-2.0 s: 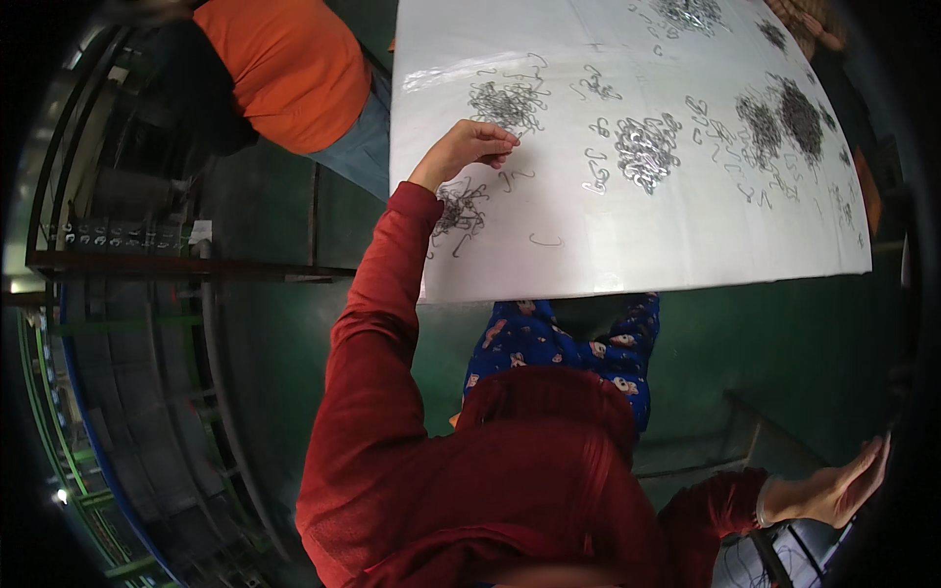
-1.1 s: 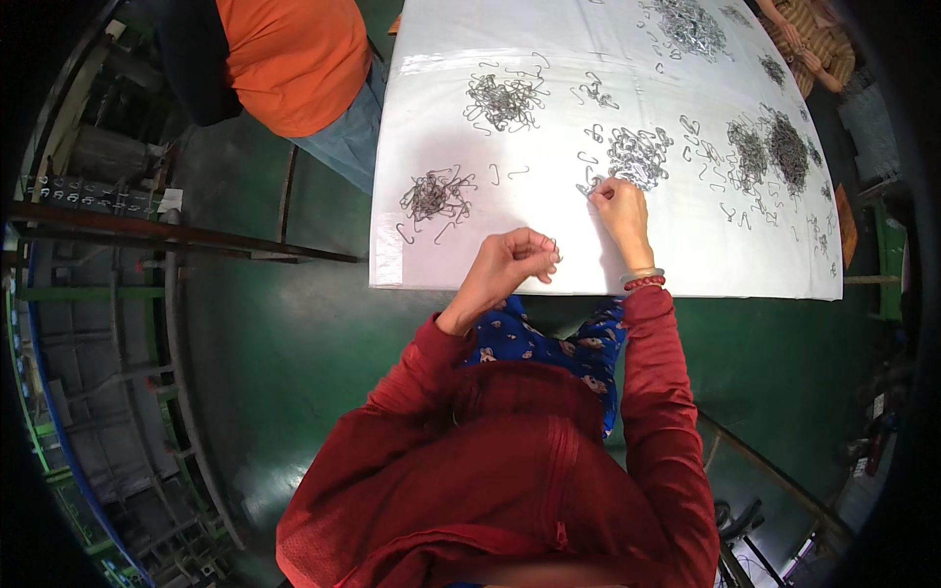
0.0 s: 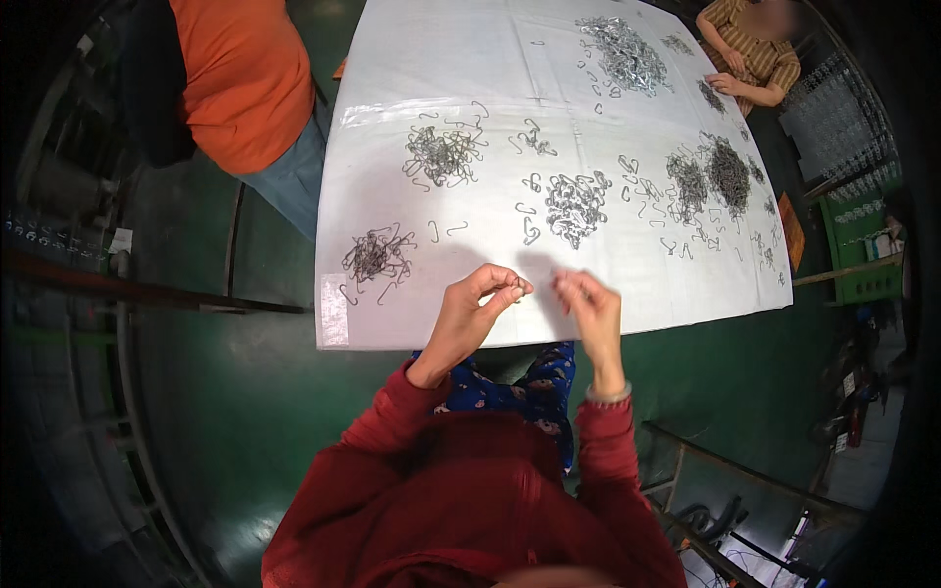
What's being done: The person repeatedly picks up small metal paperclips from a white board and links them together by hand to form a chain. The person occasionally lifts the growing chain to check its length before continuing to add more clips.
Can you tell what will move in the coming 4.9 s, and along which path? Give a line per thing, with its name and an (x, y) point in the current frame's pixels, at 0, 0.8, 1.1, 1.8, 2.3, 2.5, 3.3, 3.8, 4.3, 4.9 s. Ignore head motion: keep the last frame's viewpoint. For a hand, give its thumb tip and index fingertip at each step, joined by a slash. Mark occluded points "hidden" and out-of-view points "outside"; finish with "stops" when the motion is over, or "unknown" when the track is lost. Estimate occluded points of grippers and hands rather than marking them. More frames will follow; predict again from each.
thin wire hook: (525, 287) (520, 294) (515, 294) (508, 289) (546, 287) (541, 278) (565, 314) hidden hidden hidden
flat silver clip: (528, 225) hidden hidden (541, 243) (554, 294) (538, 297) (582, 303) (595, 340) (578, 352) hidden
thin wire hook: (457, 228) (457, 228) (457, 228) (457, 228) (457, 228) (457, 228) (464, 222) (540, 282) (585, 343) (574, 359)
left hand: (517, 289)/(518, 284) (516, 306)/(513, 299) (509, 304)/(507, 300) (505, 298)/(503, 291) (538, 292)/(541, 284) (531, 284)/(534, 277) (461, 223)/(456, 220) (532, 285)/(532, 277) (574, 341)/(574, 334) (560, 360)/(562, 352)
right hand: (559, 284)/(552, 274) (549, 238)/(539, 229) (543, 249)/(534, 239) (545, 259)/(547, 247) (554, 292)/(556, 279) (546, 300)/(546, 290) (584, 305)/(587, 302) (588, 340)/(592, 337) (569, 354)/(576, 346) (548, 241)/(541, 232)

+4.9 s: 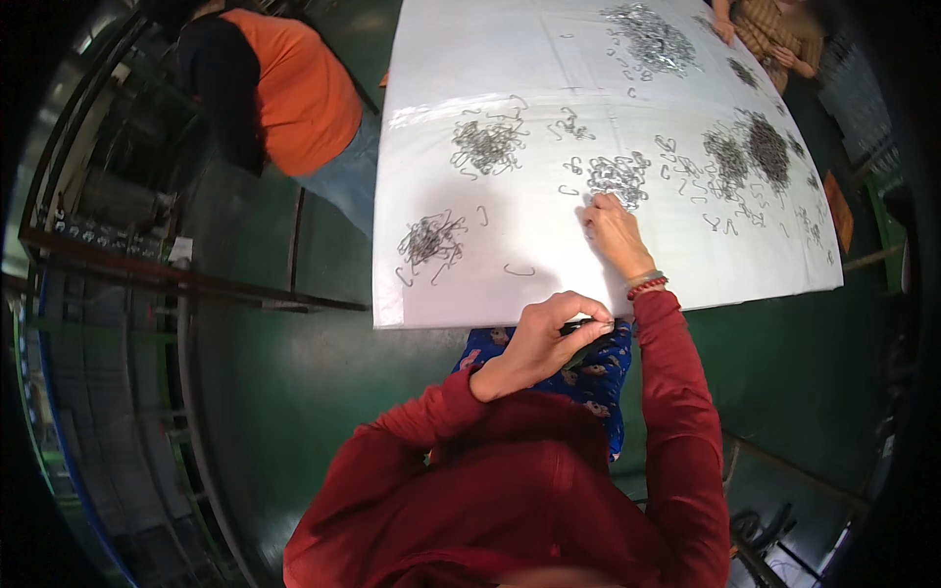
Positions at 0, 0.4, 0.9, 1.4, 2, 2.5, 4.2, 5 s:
thin wire hook: hidden hidden hidden hidden (632, 337) (643, 359) hidden hidden
flat silver clip: hidden hidden hidden hidden (618, 337) (631, 360) (645, 364) (643, 360)
flat silver clip: hidden hidden hidden hidden (648, 337) (661, 357) (675, 371) (673, 359)
thin wire hook: (612, 323) (617, 321) (626, 308) (640, 320) (664, 336) (677, 358) hidden hidden
flat silver clip: (582, 215) (584, 239) (659, 277) (647, 318) (678, 328) (689, 351) (707, 374) (706, 357)
left hand: (600, 327)/(602, 319) (612, 323)/(612, 313) (624, 313)/(624, 303) (637, 327)/(638, 309) (436, 253)/(423, 236) (406, 199)/(418, 196) (423, 286)/(422, 277) (432, 251)/(425, 240)
right hand: (593, 221)/(585, 213) (601, 241)/(589, 231) (679, 263)/(671, 259) (672, 303)/(675, 287) (702, 326)/(704, 324) (714, 343)/(714, 338) (733, 373)/(733, 357) (729, 358)/(728, 342)

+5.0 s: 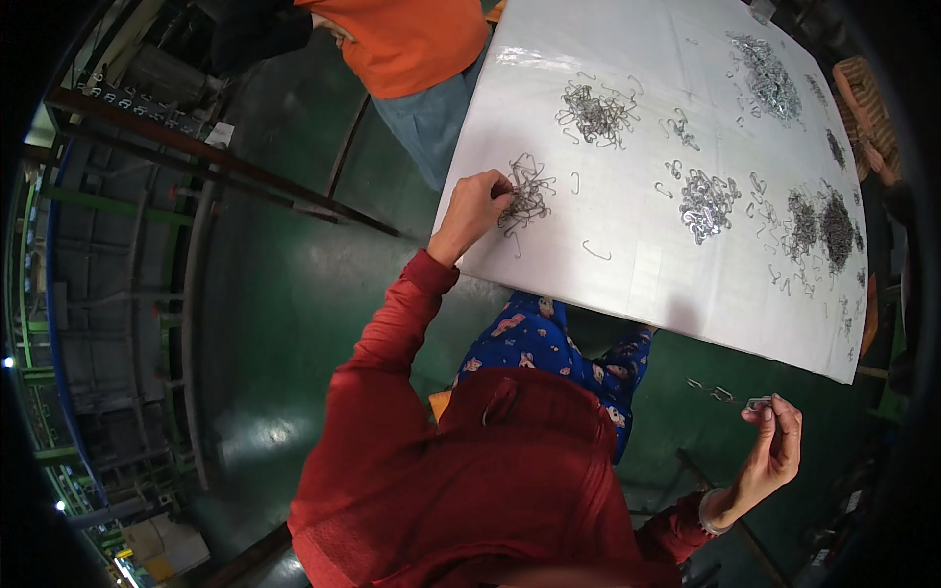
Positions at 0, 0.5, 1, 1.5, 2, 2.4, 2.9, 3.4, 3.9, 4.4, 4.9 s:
flat silver clip: (759, 404) (753, 402) (716, 382) (716, 377) hidden hidden hidden hidden (705, 363) hidden hidden
thin wire hook: hidden (515, 164) (578, 184) (717, 374) (709, 365) (680, 366) (683, 373) (725, 375) (717, 371) hidden hidden
flat silver clip: hidden hidden hidden hidden hidden hidden (718, 248) (735, 375) (732, 378) (717, 379) (715, 387)
thin wire hook: hidden hidden hidden hidden hidden hidden hidden (579, 134) (579, 134) (583, 143) (741, 385)
left hand: (511, 200)/(507, 186) (510, 158)/(505, 154) (568, 185)/(572, 182) (710, 377)/(716, 372) (700, 363)/(707, 354) (671, 363)/(679, 356) (676, 371)/(685, 367) (715, 377)/(720, 369) (670, 274)/(678, 255) (577, 142)/(574, 143) (717, 381)/(722, 374)
right hand: (767, 411)/(773, 396) (764, 406)/(769, 391) (721, 391)/(727, 383) (716, 380)/(721, 372) (708, 378)/(711, 371) (675, 213)/(672, 200) (720, 257)/(719, 249) (745, 374)/(745, 367) (737, 378)/(748, 381) (727, 389)/(731, 378) (712, 391)/(720, 384)

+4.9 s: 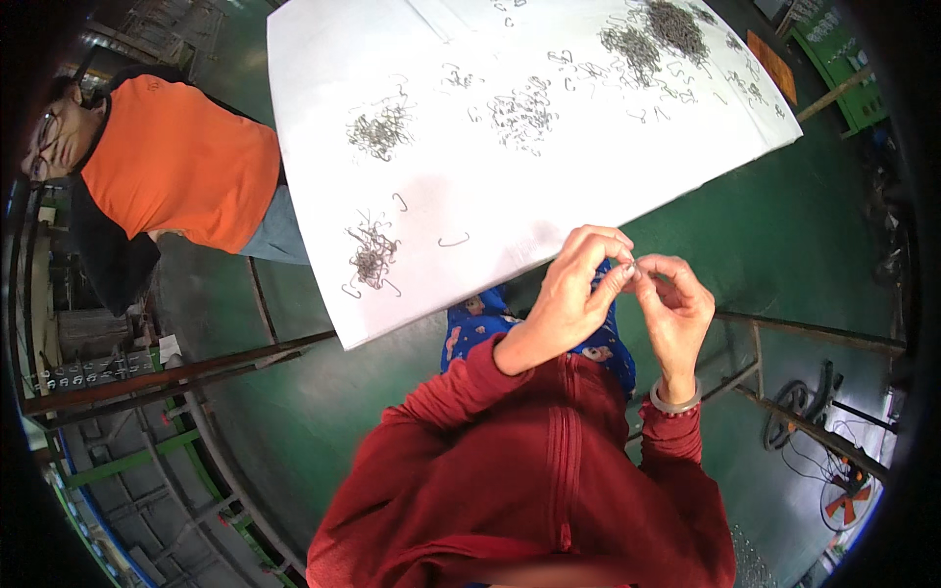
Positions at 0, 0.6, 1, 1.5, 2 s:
thin wire hook: (629, 263) (625, 274) (607, 280) (623, 249) (617, 253)
flat silver clip: hidden (538, 123) (547, 120) (640, 235) (644, 245)
left hand: (627, 266)/(625, 257) (613, 283)/(612, 276) (605, 286)/(602, 278) (619, 262)/(619, 252) (634, 267)/(632, 241)
right hand: (636, 276)/(637, 264) (539, 124)/(542, 120) (554, 122)/(546, 118) (664, 233)/(648, 215) (664, 241)/(652, 233)

